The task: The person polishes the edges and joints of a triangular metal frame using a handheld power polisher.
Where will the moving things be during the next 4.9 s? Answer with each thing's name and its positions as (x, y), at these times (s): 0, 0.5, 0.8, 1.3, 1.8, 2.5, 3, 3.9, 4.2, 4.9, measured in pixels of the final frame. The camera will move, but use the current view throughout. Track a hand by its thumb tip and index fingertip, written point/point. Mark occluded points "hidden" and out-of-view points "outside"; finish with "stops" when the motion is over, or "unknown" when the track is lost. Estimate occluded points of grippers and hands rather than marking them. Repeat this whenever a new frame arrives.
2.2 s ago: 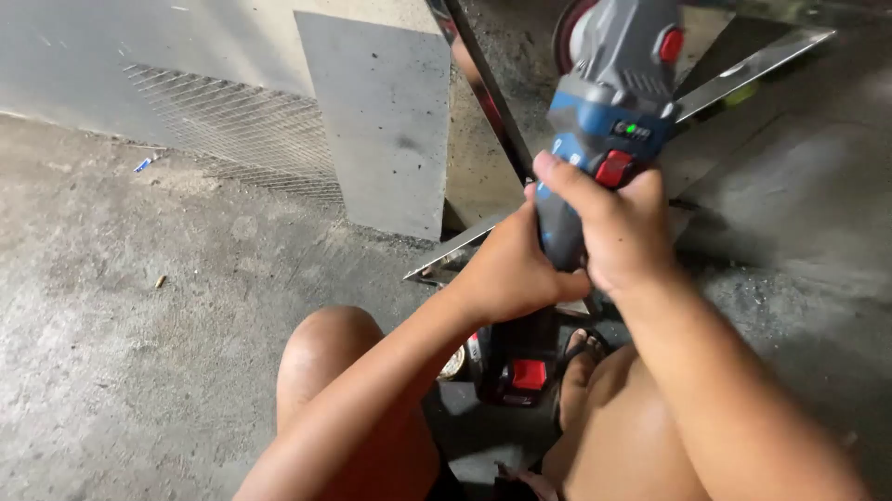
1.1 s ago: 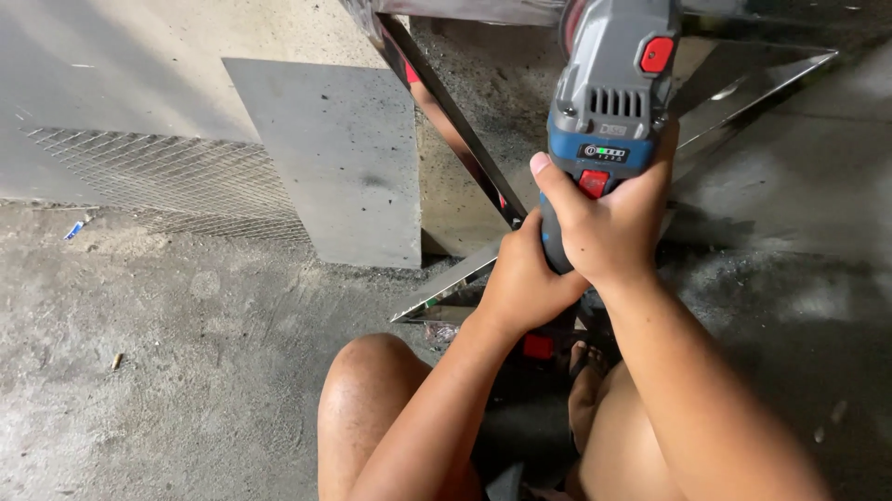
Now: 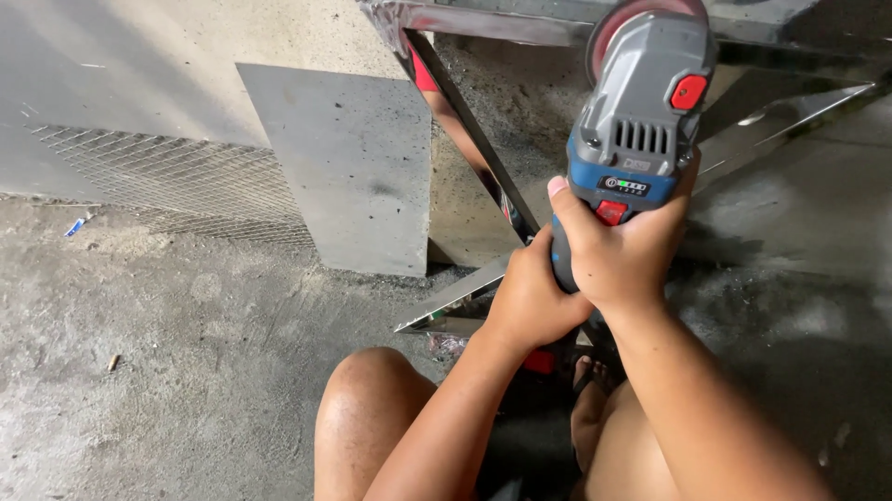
blue and gray cordless polisher: (613, 192) (608, 194) (585, 191) (590, 188) (590, 202) (558, 207) (520, 192) (483, 186) (502, 189) (458, 177)
left hand: (594, 290)/(576, 242) (588, 288)/(573, 246) (587, 279)/(570, 236) (584, 282)/(568, 240) (582, 292)/(566, 250) (570, 290)/(553, 250) (563, 275)/(543, 240) (535, 267)/(516, 237) (537, 273)/(516, 237) (527, 257)/(507, 223)
right hand: (568, 187)/(643, 133) (561, 188)/(632, 131) (540, 190)/(616, 117) (543, 187)/(613, 120) (548, 200)/(620, 134) (517, 204)/(584, 137) (482, 192)/(542, 112) (440, 191)/(491, 100) (454, 193)/(508, 119) (412, 184)/(454, 90)

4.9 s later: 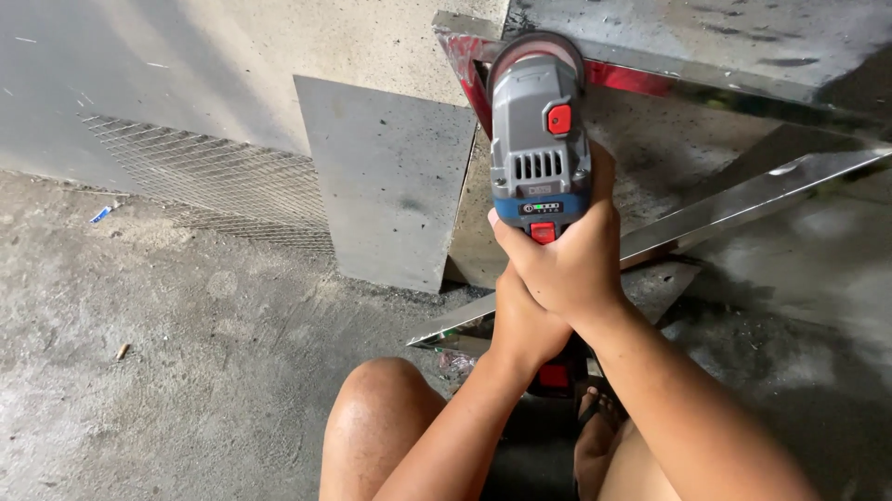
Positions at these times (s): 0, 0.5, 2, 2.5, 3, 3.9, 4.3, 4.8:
blue and gray cordless polisher: (541, 214) (540, 214) (493, 182) (518, 191) (487, 197) (482, 226) (478, 216) (510, 235)
left hand: (591, 297)/(572, 262) (585, 290)/(566, 256) (569, 275)/(552, 242) (566, 267)/(544, 240) (555, 272)/(533, 243) (556, 294)/(534, 260) (554, 289)/(533, 256) (571, 312)/(550, 277)
right hand: (504, 217)/(563, 139) (503, 217)/(558, 142) (453, 190)/(498, 112) (477, 198)/(518, 134) (444, 206)/(486, 133) (445, 232)/(472, 160) (439, 221)/(473, 144) (475, 240)/(519, 163)

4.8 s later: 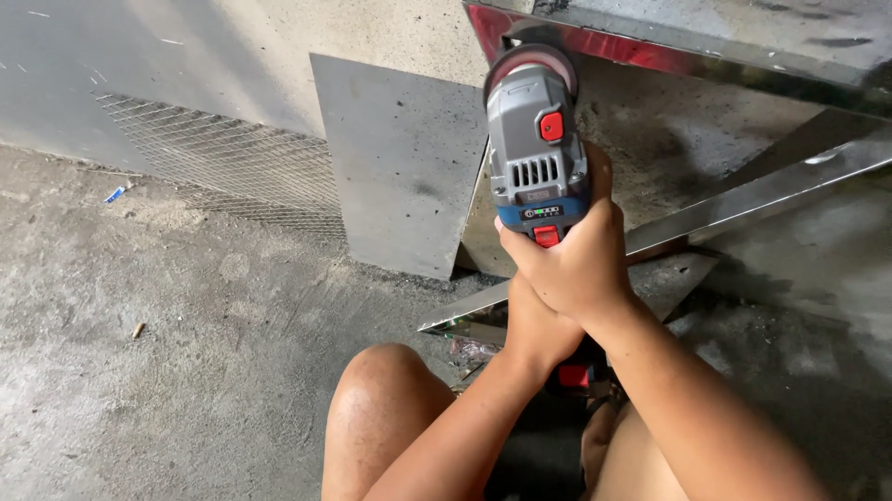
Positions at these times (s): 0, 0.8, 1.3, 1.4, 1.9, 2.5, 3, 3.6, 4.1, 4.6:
blue and gray cordless polisher: (544, 220) (668, 245) (690, 219) (684, 220) (671, 217) (677, 222) (659, 221) (644, 213) (637, 225) (654, 234)
left hand: (602, 301)/(579, 264) (652, 314)/(617, 279) (674, 309)/(657, 261) (676, 307)/(659, 259) (666, 302)/(643, 256) (663, 306)/(642, 260) (656, 303)/(632, 262) (649, 293)/(631, 259) (656, 302)/(637, 269) (666, 313)/(647, 280)
right hand: (509, 224)/(561, 142) (617, 229)/(715, 179) (648, 209)/(753, 147) (646, 211)/(744, 150) (634, 208)/(734, 144) (638, 211)/(735, 156) (624, 214)/(701, 161) (607, 210)/(695, 144) (608, 223)/(700, 150) (622, 233)/(722, 164)

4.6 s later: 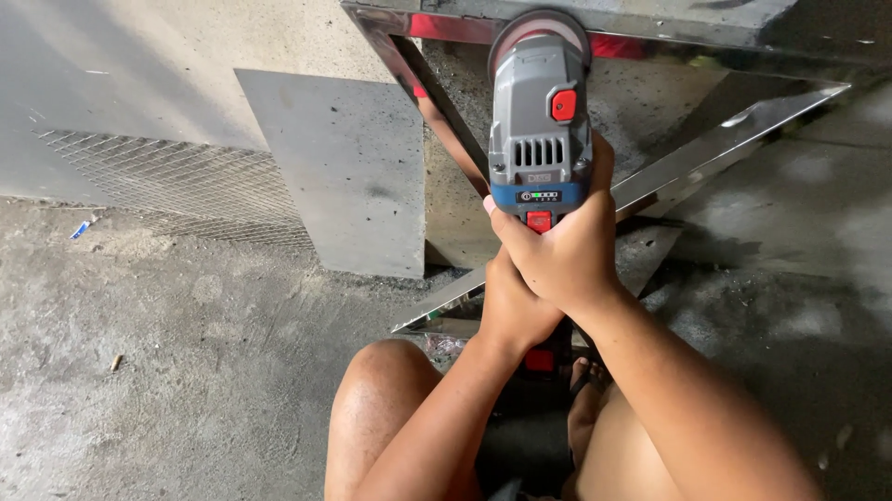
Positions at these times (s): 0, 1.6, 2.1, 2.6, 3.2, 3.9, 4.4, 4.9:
blue and gray cordless polisher: (538, 203) (808, 190) (830, 170) outside outside (830, 480) (714, 331) (668, 252)
left hand: (570, 279)/(552, 249) (503, 325)/(489, 323) unknown
right hand: (498, 206)/(568, 125) (792, 152)/outside (811, 134)/outside (846, 342)/outside outside (766, 467)/(831, 381) (646, 300)/(715, 268) (614, 222)/(691, 187)

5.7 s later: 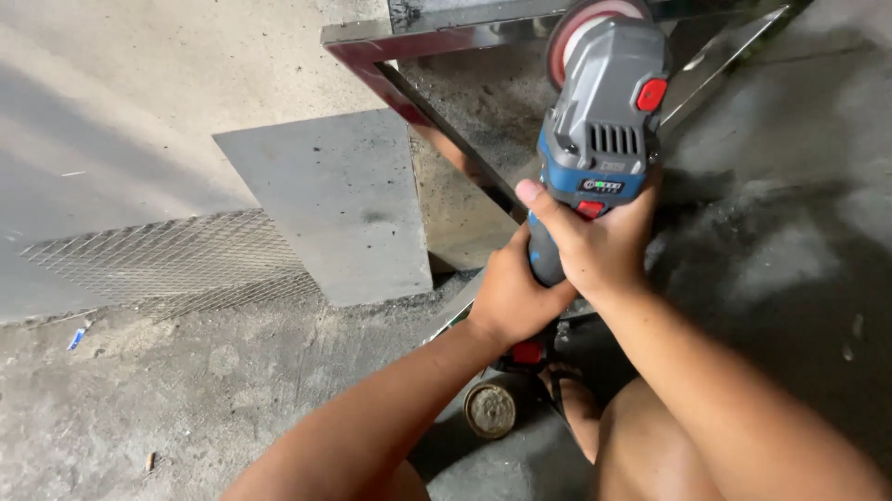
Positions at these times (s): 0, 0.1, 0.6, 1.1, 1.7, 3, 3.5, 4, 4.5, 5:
blue and gray cordless polisher: (585, 193) (579, 202) (567, 166) (557, 188) (551, 183) (534, 186) (543, 181) (545, 189) (524, 191) (540, 188)
left hand: (586, 275)/(545, 235) (582, 279)/(543, 243) (576, 260)/(535, 230) (580, 259)/(537, 237) (582, 255)/(541, 236) (582, 247)/(544, 240) (577, 246)/(539, 240) (575, 256)/(535, 244) stops
right hand: (519, 187)/(592, 130) (519, 197)/(586, 140) (505, 156)/(583, 107) (500, 185)/(565, 128) (497, 183)/(558, 123) (474, 186)/(543, 117) (478, 180)/(550, 112) (482, 183)/(557, 125) (465, 193)/(530, 123) (479, 178)/(549, 129)

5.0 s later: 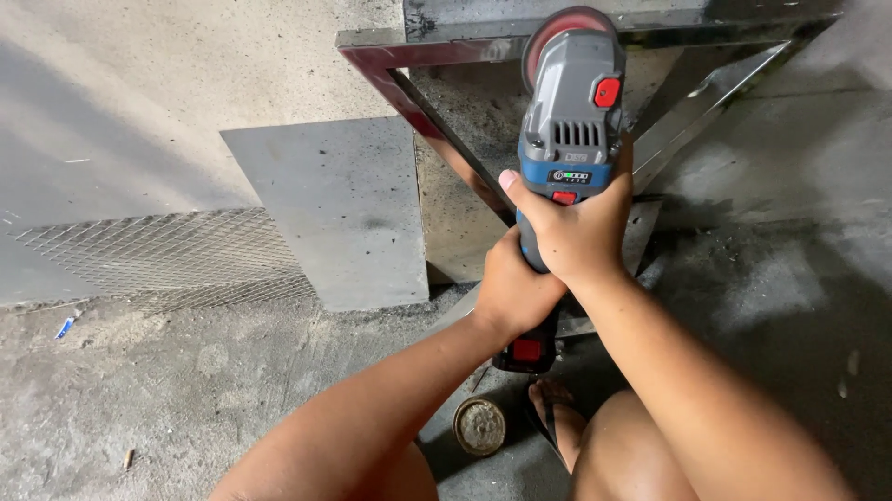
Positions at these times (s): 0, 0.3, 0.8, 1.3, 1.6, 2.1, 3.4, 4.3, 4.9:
blue and gray cordless polisher: (562, 186) (544, 190) (558, 182) (546, 195) (564, 189) (542, 198) (567, 198) (577, 183) (574, 183)
right hand: (503, 173)/(574, 128) (485, 184)/(551, 126) (498, 174)/(568, 121) (486, 190)/(551, 132) (503, 178)/(574, 124) (481, 194)/(547, 128) (512, 190)/(584, 141) (518, 172)/(587, 124) (516, 172)/(590, 125)

